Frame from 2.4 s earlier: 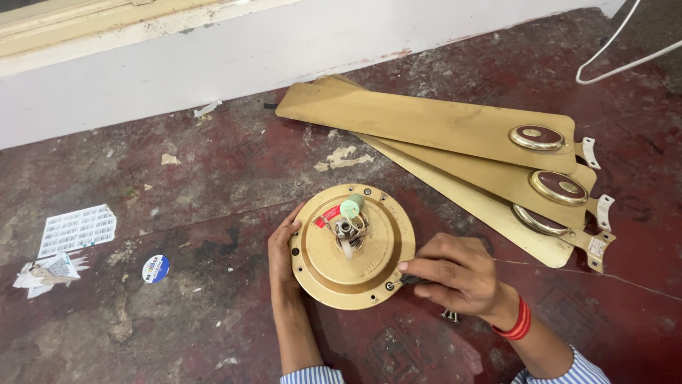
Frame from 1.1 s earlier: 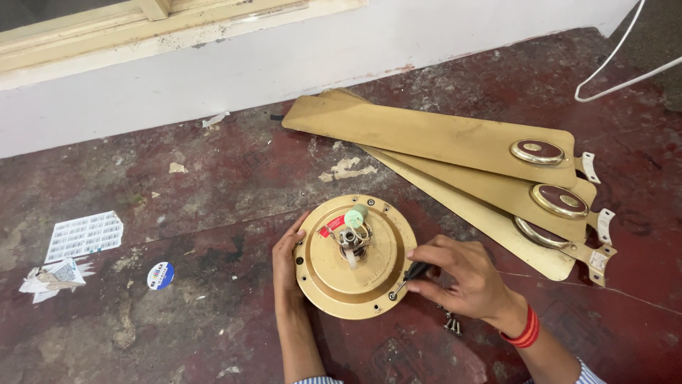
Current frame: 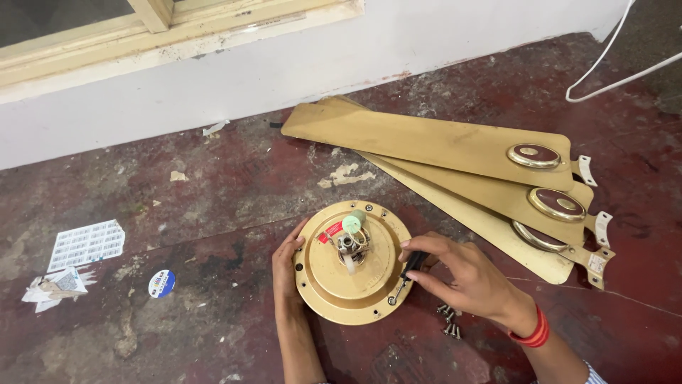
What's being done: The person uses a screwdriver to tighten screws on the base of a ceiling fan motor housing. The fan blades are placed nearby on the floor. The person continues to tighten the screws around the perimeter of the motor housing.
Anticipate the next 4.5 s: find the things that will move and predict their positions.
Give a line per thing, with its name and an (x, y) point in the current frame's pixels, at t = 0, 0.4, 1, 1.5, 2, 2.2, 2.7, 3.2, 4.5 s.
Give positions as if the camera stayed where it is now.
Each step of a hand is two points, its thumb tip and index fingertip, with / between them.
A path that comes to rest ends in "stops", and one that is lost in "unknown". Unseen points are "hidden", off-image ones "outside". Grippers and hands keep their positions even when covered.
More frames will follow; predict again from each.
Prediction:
black-handled screwdriver: (411, 267) (404, 286) (403, 287) (404, 282) (408, 272) (408, 272) (401, 288) (407, 275) (405, 278)
right hand: (410, 277)/(406, 242) (412, 294)/(397, 273) (410, 299)/(397, 270) (407, 295)/(397, 260) (413, 283)/(404, 250) (417, 281)/(402, 250) (405, 301)/(394, 271) (416, 287)/(404, 255) (414, 283)/(400, 254)

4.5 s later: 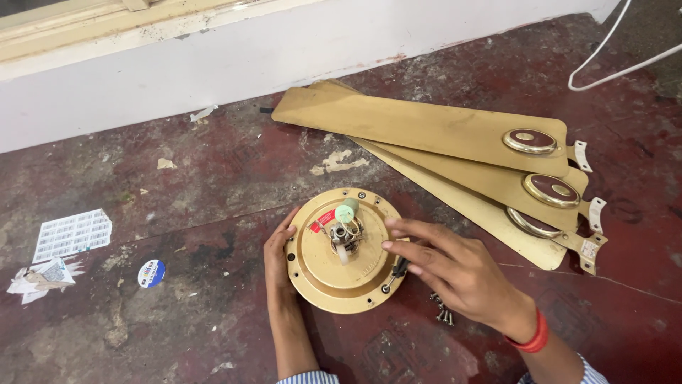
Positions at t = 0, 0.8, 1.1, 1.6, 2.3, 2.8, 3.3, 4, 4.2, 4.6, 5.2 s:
black-handled screwdriver: (400, 267) (424, 273) (412, 275) (414, 259) (407, 268) (405, 268) (402, 281) (430, 268) (424, 274) (422, 280) (403, 282)
right hand: (408, 271)/(394, 243) (414, 278)/(446, 269) (402, 282)/(419, 267) (416, 266)/(416, 238) (409, 272)/(410, 245) (404, 279)/(398, 241) (402, 293)/(403, 268) (438, 259)/(449, 252) (423, 269)/(434, 261) (414, 281)/(424, 266) (410, 298)/(403, 274)

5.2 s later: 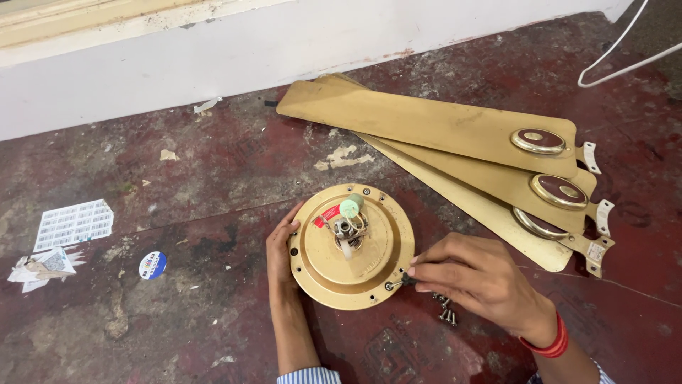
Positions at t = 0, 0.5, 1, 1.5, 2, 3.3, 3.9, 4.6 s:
black-handled screwdriver: (410, 278) (414, 276) (405, 273) (401, 280) (423, 264) (410, 281) (427, 263) (431, 262)
right hand: (417, 294)/(411, 270) (408, 289)/(411, 258) (410, 274)/(401, 251) (411, 288)/(398, 271) (426, 266)/(433, 246) (419, 291)/(411, 270) (417, 273)/(435, 248) (442, 261)/(450, 245)

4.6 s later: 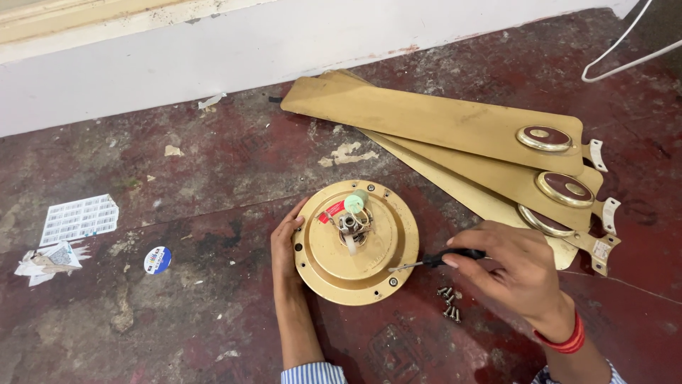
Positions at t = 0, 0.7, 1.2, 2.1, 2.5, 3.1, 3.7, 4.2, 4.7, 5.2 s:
black-handled screwdriver: (435, 260) (422, 270) (411, 267) (425, 276) (425, 267) (419, 268) (411, 279) (425, 268) (430, 264) (427, 269)
right hand: (446, 259)/(455, 243) (432, 270)/(438, 254) (424, 272)/(405, 245) (419, 270)/(447, 269) (434, 278)/(433, 250) (430, 279)/(423, 249) (418, 292)/(413, 266) (422, 262)/(434, 253) (426, 256)/(445, 253) (434, 274)/(440, 256)

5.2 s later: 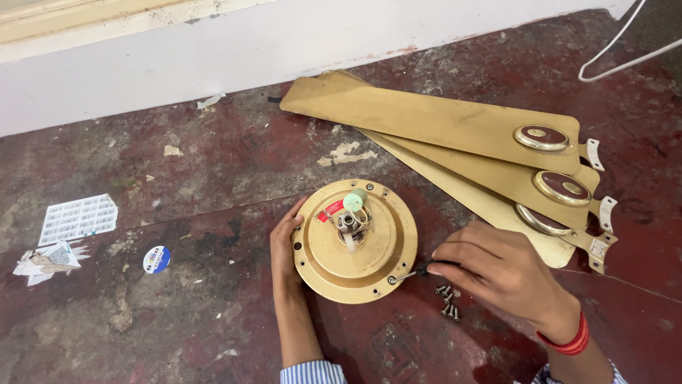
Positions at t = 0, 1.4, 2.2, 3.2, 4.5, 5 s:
black-handled screwdriver: (426, 268) (427, 280) (429, 264) (412, 271) (437, 275) (427, 279)
right hand: (433, 272)/(440, 255) (422, 272)/(444, 271) (444, 272)/(443, 248) (441, 283)/(405, 249) (440, 287)/(457, 264) (427, 290)/(444, 268)

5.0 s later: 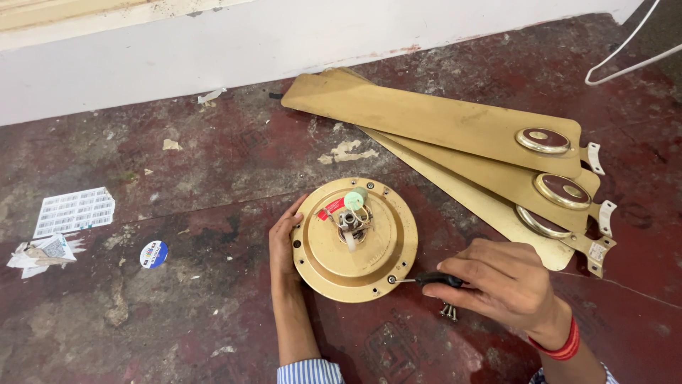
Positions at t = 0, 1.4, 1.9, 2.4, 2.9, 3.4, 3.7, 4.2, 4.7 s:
black-handled screwdriver: (428, 279) (430, 269) (430, 267) (427, 269) (428, 280) (436, 262) (437, 275) (433, 270) (427, 277)
right hand: (428, 290)/(445, 268) (440, 277)/(458, 256) (441, 265)/(455, 248) (447, 283)/(441, 253) (434, 292)/(453, 273) (447, 269)/(458, 252) (455, 286)/(450, 261) (455, 277)/(448, 259) (454, 294)/(443, 273)

